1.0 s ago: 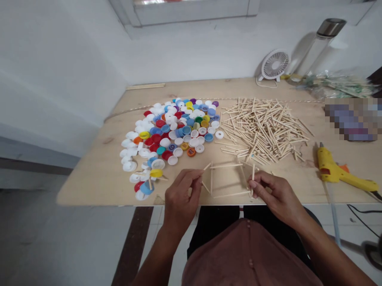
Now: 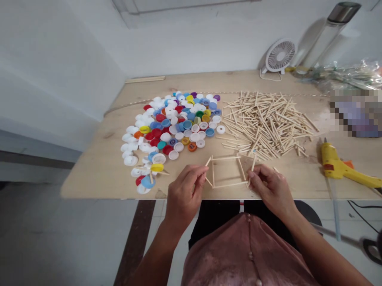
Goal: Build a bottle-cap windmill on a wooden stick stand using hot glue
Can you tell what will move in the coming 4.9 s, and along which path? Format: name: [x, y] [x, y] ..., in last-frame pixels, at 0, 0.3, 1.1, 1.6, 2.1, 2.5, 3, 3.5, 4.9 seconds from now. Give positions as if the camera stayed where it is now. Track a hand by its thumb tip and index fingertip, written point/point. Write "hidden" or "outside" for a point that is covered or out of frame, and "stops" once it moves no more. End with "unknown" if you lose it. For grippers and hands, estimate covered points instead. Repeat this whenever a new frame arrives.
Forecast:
left hand: [203, 176]/[209, 171] [203, 176]/[210, 173] [205, 176]/[212, 171] [207, 177]/[214, 172] [209, 177]/[214, 166] [210, 183]/[205, 166] stops
right hand: [249, 173]/[251, 183] [247, 176]/[248, 184] [225, 191]/[224, 195] [225, 188]/[226, 194] [223, 189]/[223, 193] [256, 189]/[250, 184] [248, 184]/[247, 186] stops

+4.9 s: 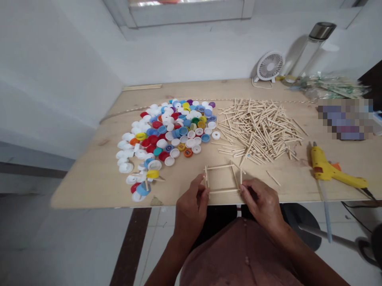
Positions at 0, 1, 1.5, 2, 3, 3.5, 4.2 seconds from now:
bottle-cap windmill rotor: [144, 180] [144, 180] [144, 180] [142, 178] [129, 197] [242, 229] [244, 218]
left hand: [205, 190]/[205, 177] [205, 192]/[203, 176] [177, 200]/[179, 195] [129, 178]/[138, 175] [124, 208]/[120, 205] [228, 226]/[240, 229] [220, 218]/[227, 222]
right hand: [243, 188]/[241, 189] [243, 191]/[241, 188] [247, 190]/[244, 189] [249, 191]/[247, 188] [262, 188]/[257, 185] [265, 233]/[254, 226] [259, 222]/[246, 217]

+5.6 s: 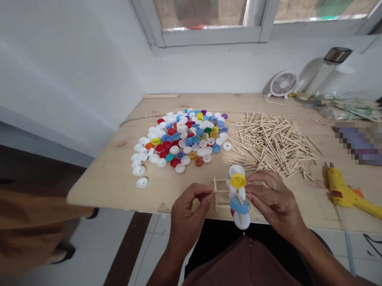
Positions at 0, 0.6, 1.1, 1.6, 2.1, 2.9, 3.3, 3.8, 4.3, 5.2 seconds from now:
left hand: [210, 196]/[211, 194] [210, 195]/[210, 193] [215, 191]/[216, 188] [216, 192]/[216, 189] [217, 192]/[217, 189] [218, 192]/[219, 190] [219, 192]/[219, 190] [220, 194]/[220, 190] [219, 199]/[217, 187] [217, 208]/[220, 203]
right hand: [250, 193]/[242, 192] [249, 193]/[242, 192] [248, 193]/[242, 191] [248, 191]/[244, 190] [250, 191]/[243, 190] [251, 191]/[244, 185] [257, 197]/[252, 187] [258, 195]/[250, 188] [257, 196]/[251, 188] [250, 207]/[246, 213]

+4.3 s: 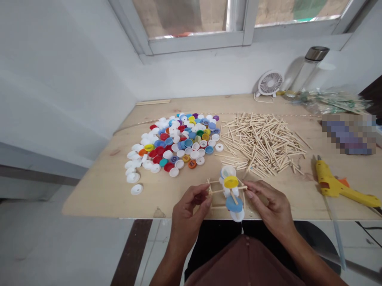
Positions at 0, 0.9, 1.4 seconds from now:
wooden stick stand: [226, 195] [225, 199] [230, 180]
bottle-cap windmill rotor: [232, 192] [230, 193] [233, 174]
left hand: [210, 199]/[209, 188] [210, 208]/[214, 203] [213, 190]/[215, 188]
right hand: [247, 193]/[242, 185] [242, 204]/[239, 211] [246, 188]/[242, 195]

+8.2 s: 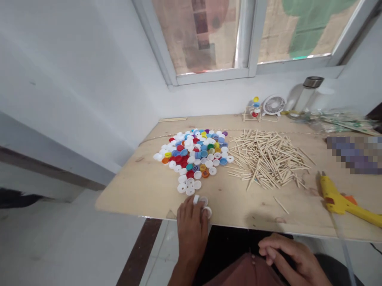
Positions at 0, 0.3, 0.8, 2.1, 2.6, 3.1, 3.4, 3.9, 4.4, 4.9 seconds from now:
white bottle cap: [207, 212] [226, 197] [212, 183] stops
white bottle cap: [204, 201] [223, 186] [222, 185] [222, 185] [222, 185] [222, 185] [219, 178] stops
white bottle cap with green print: [196, 199] [219, 183] [218, 183] [218, 183] [218, 183] [218, 183] [206, 186] stops
short wooden stick: hidden hidden hidden hidden [233, 160] [242, 188] [248, 192] [260, 201] [262, 213] [262, 214]
left hand: [203, 212]/[205, 203] [220, 197]/[223, 188] [155, 174]/[154, 164] [251, 174]/[250, 178] [233, 162]/[229, 170] [240, 204]/[241, 207] [228, 190]/[229, 194] [266, 210]/[264, 220] [267, 218]/[264, 229] [267, 220]/[270, 234]

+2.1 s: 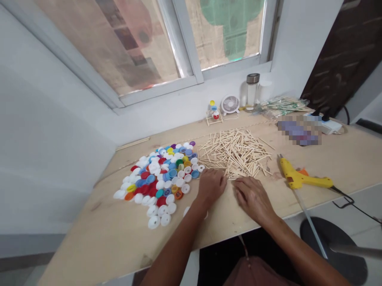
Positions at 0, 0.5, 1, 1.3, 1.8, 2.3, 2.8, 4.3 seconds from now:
white bottle cap: [195, 203] [195, 203] [195, 203] [189, 197] stops
white bottle cap with green print: [187, 211] [187, 211] [187, 211] [169, 218] [173, 213] stops
short wooden stick: hidden [199, 173] [216, 198] [222, 201] [233, 207] [235, 221] [234, 223] [223, 230]
left hand: [224, 178]/[224, 183] [199, 176]/[198, 184] [217, 216]/[220, 218] [202, 207]/[205, 209] [239, 215]/[240, 225] [239, 225]/[241, 236] [238, 229]/[247, 240] [224, 222]/[237, 228]
right hand: [239, 190]/[233, 186] [238, 190]/[232, 186] [239, 191]/[233, 188] [240, 191]/[234, 189] [226, 204]/[225, 210] [231, 199]/[229, 206] [237, 212]/[240, 226] [249, 241]/[235, 238]

